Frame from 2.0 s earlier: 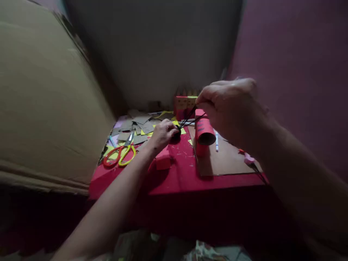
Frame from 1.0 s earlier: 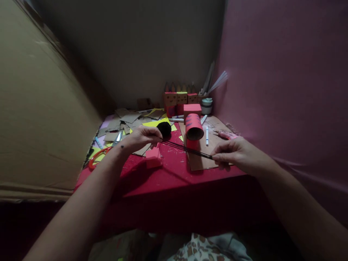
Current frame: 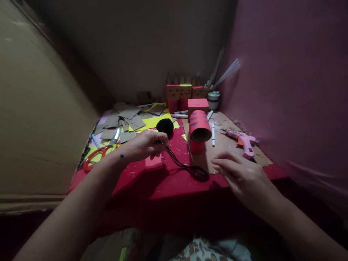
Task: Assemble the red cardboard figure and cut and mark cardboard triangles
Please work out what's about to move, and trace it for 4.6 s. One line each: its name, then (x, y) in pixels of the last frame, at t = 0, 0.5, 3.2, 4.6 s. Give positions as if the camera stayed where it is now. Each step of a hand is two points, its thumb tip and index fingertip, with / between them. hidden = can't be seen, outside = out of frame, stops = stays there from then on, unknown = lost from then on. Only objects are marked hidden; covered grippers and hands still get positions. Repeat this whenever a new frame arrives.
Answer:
black yarn strands: (186, 167) (166, 152) (174, 151) (172, 155)
red and yellow handled scissors: (110, 148) (110, 148) hidden (132, 156)
right hand: (214, 166)/(205, 167) (161, 154)/(166, 160) (174, 154)/(174, 157) (177, 158)/(178, 161)

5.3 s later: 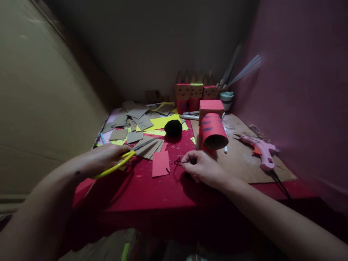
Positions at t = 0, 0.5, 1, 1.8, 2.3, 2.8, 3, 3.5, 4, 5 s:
black yarn strands: (179, 162) (184, 178) (174, 192) (156, 186) (165, 194) (161, 184) (165, 179) (167, 180) (170, 177) (175, 171)
red and yellow handled scissors: (128, 155) (111, 162) stops
left hand: (130, 159)/(128, 164) (176, 172)/(170, 180) (175, 177)/(176, 166) (157, 176)/(155, 182) (169, 175)/(162, 186) (170, 169)/(162, 179) (168, 170)/(167, 169) (166, 175)/(166, 183) (169, 172)/(172, 164) (168, 172)/(170, 168)
right hand: (181, 168)/(183, 167) (172, 164)/(179, 164) (170, 158)/(184, 161) (210, 167)/(213, 168) (164, 181)/(164, 176) (169, 170)/(169, 175) (173, 165)/(172, 175) (173, 166)/(176, 172) (171, 168)/(176, 173) (166, 165)/(178, 170)

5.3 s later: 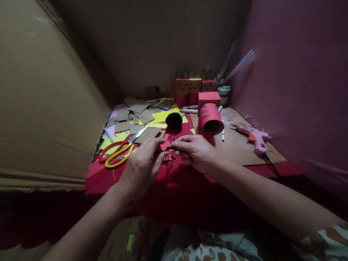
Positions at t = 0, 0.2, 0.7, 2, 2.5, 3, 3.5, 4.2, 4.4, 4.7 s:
black yarn strands: (169, 154) (170, 149) (168, 146) (172, 146) (173, 145) (172, 149) (175, 151) (174, 149) stops
left hand: (165, 149)/(166, 144) (159, 149)/(160, 151) (168, 134)/(167, 137) (174, 137)/(172, 135) (173, 135)/(170, 134) (174, 138)/(171, 131) (176, 143)/(173, 140) (177, 139)/(171, 139) (176, 138)/(170, 139) (174, 141)/(171, 142)
right hand: (168, 144)/(176, 148) (169, 142)/(176, 145) (166, 133)/(172, 140) (166, 137)/(174, 144) (168, 136)/(175, 140) (171, 144)/(176, 145) (175, 150)/(176, 150) (171, 139)/(175, 144) stops

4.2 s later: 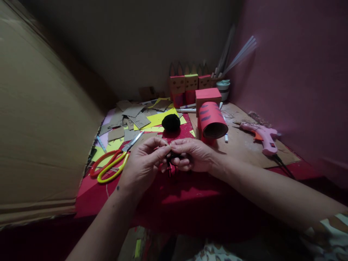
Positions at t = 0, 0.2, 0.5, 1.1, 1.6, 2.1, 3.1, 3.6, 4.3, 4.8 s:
black yarn strands: (171, 159) (171, 159) (171, 158) (168, 160) (169, 156) (170, 157) (170, 152) (173, 154) (170, 152) (170, 152)
left hand: (174, 148)/(168, 148) (172, 147)/(167, 148) (171, 150)/(168, 152) (167, 152)/(169, 153) (168, 148)/(167, 152) (174, 152)/(166, 155) (173, 148)/(170, 153) (173, 151)/(172, 158) (166, 151)/(166, 143) (174, 154)/(174, 154)
right hand: (168, 149)/(172, 152) (168, 149)/(173, 153) (167, 148)/(174, 153) (166, 152)/(174, 153) (166, 149)/(176, 151) (166, 152)/(176, 152) (166, 147)/(171, 148) (168, 149)/(171, 149) (168, 144)/(174, 144) (167, 144)/(173, 144)

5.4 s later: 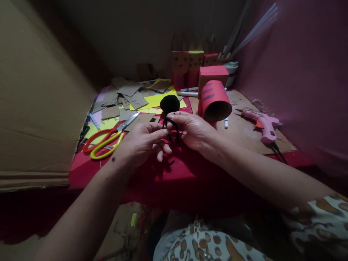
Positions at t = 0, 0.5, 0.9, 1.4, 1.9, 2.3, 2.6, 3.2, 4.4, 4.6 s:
black yarn strands: (171, 127) (169, 130) (166, 131) (167, 133) (166, 134) (168, 136) (170, 135) (172, 139) (169, 135) (159, 132)
left hand: (173, 132)/(173, 134) (167, 131)/(165, 126) (166, 124)/(163, 127) (161, 124)/(159, 130) (158, 129)/(157, 135) (162, 130)/(155, 138) (159, 129)/(154, 136) (161, 120)/(158, 122) (156, 128)/(155, 138) (149, 120)/(149, 127)
right hand: (166, 117)/(171, 116) (164, 119)/(171, 119) (162, 121)/(169, 123) (162, 122)/(168, 124) (162, 121)/(169, 124) (162, 120)/(167, 125) (161, 124)/(166, 128) (162, 120)/(168, 126) (162, 119)/(169, 125) (161, 117)/(168, 122)

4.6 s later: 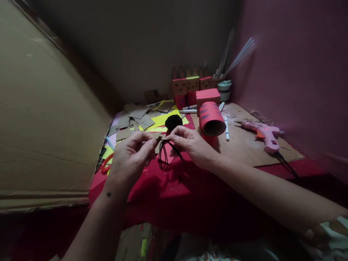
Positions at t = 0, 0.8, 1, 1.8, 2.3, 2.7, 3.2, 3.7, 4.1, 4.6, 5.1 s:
black yarn strands: (165, 150) (169, 156) (171, 153) (178, 154) (162, 139) (147, 136) (158, 157) (160, 159) (166, 148) (156, 148) (159, 151)
left hand: (157, 140)/(157, 146) (160, 144)/(155, 142) (164, 143)/(157, 141) (172, 139)/(169, 143) (157, 129)/(151, 129) (145, 123)/(139, 126) (157, 144)/(155, 150) (159, 160)/(164, 163) (154, 171)/(163, 175) (165, 154)/(162, 153) (155, 146)/(156, 146)
right hand: (167, 136)/(172, 140) (168, 140)/(177, 144) (168, 140)/(175, 144) (162, 145)/(166, 151) (168, 148)/(167, 154) (175, 146)/(169, 143) (144, 157)/(148, 154) (160, 152)/(158, 159) (155, 152)/(158, 158) (153, 165)/(162, 171) (162, 153)/(166, 162)

